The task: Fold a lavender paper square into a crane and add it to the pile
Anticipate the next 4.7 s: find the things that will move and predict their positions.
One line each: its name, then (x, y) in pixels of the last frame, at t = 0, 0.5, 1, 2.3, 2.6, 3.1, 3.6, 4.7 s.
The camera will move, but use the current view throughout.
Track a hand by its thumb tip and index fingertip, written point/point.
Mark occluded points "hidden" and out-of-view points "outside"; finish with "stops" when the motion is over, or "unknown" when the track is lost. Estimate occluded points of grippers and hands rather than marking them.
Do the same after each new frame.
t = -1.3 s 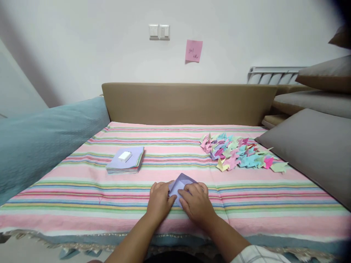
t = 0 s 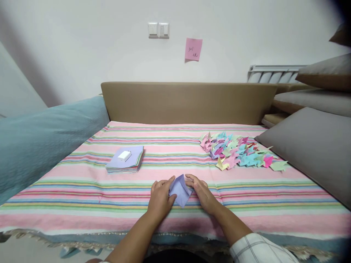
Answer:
left hand: (173, 195)/(175, 177) (172, 196)/(181, 184) (172, 200)/(185, 190) (181, 205)/(184, 202) (177, 200)/(179, 202) (167, 195)/(171, 197) (166, 191)/(166, 193) (167, 193)/(171, 189)
right hand: (193, 183)/(185, 176) (195, 180)/(187, 181) (189, 188)/(186, 188) (188, 192)/(185, 189) (188, 192)/(185, 191) (187, 192)/(184, 191) (186, 193)/(182, 189) (183, 194)/(180, 191)

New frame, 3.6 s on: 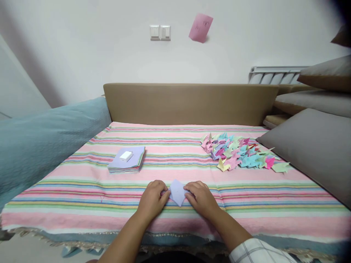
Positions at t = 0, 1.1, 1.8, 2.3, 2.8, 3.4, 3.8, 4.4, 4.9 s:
left hand: (168, 191)/(168, 194) (169, 193)/(172, 189) (172, 193)/(173, 186) (174, 193)/(176, 185) (176, 194)/(180, 192) (180, 198)/(182, 193) (182, 208)/(181, 200) (175, 207)/(175, 200) (173, 206)/(172, 197)
right hand: (187, 194)/(183, 189) (185, 195)/(181, 192) (183, 197)/(179, 193) (183, 196)/(183, 197) (187, 190)/(183, 192) (187, 188)/(190, 192) (188, 188)/(191, 191) (185, 194)/(181, 193) (182, 197)/(178, 192)

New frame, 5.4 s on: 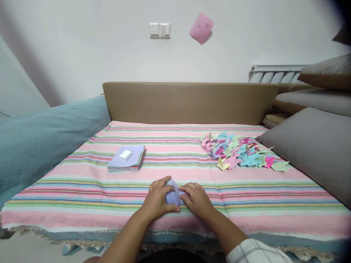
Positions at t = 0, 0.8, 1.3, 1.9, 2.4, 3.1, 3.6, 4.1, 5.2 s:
lavender origami paper: (173, 194) (176, 190) (179, 190) (182, 191) (181, 192) (177, 193) stops
left hand: (179, 213)/(176, 192) (180, 205)/(177, 189) (179, 196)/(178, 193) (180, 194)/(181, 196) (178, 193)/(179, 195) (175, 196)/(170, 199) (175, 196)/(171, 195) (176, 195)/(178, 194) (171, 195)/(171, 196)
right hand: (181, 195)/(178, 190) (184, 194)/(184, 196) (184, 199)/(183, 186) (187, 186)/(188, 184) (185, 196)/(183, 193) (183, 192)/(185, 196) (182, 192)/(185, 193) (185, 192)/(187, 194) (185, 194)/(187, 195)

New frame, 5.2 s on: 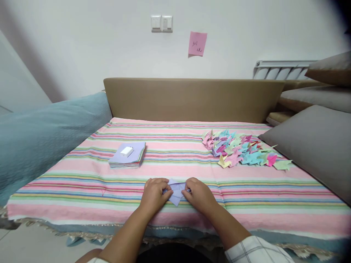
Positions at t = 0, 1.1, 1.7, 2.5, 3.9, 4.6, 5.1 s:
left hand: (171, 192)/(171, 193) (160, 193)/(161, 192) (164, 194)/(162, 196) (165, 193)/(162, 196) (182, 217)/(186, 197) stops
right hand: (185, 191)/(187, 192) (184, 189)/(186, 192) (183, 190)/(186, 192) (182, 190)/(186, 192) (189, 188)/(189, 190) (190, 189)/(191, 190) (193, 194)/(195, 185)

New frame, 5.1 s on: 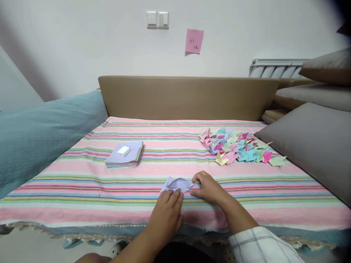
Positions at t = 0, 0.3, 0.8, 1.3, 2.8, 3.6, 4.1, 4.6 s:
left hand: (180, 215)/(185, 194) (181, 216)/(185, 194) (180, 215)/(185, 194) (180, 216)/(185, 194) (181, 214)/(181, 193) (168, 186)/(169, 182) (169, 186)/(174, 185) (172, 189)/(180, 184)
right hand: (191, 192)/(193, 183) (185, 188)/(191, 188) (186, 186)/(191, 188) (187, 186)/(190, 189) (186, 189)/(177, 184) (184, 190)/(176, 186) (188, 186)/(184, 184) (189, 185)/(186, 186)

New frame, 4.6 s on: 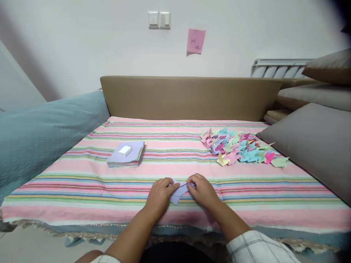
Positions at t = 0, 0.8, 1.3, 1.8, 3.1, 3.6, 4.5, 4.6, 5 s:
lavender origami paper: (179, 191) (182, 190) (182, 190) (182, 189) (172, 191) (172, 190) (170, 190) (171, 190) (174, 187)
left hand: (174, 189)/(181, 184) (175, 192)/(184, 187) (174, 192)/(184, 188) (179, 208)/(183, 188) (165, 188)/(166, 189) (164, 191)/(169, 189) (155, 189)/(161, 190) (161, 192)/(168, 189) (182, 214)/(182, 195)
right hand: (190, 185)/(188, 186) (192, 183)/(187, 185) (195, 184)/(188, 184) (201, 183)/(192, 181) (181, 192)/(174, 184) (182, 192)/(173, 186) (182, 191)/(174, 185) (182, 191)/(174, 185) (182, 181)/(179, 181)

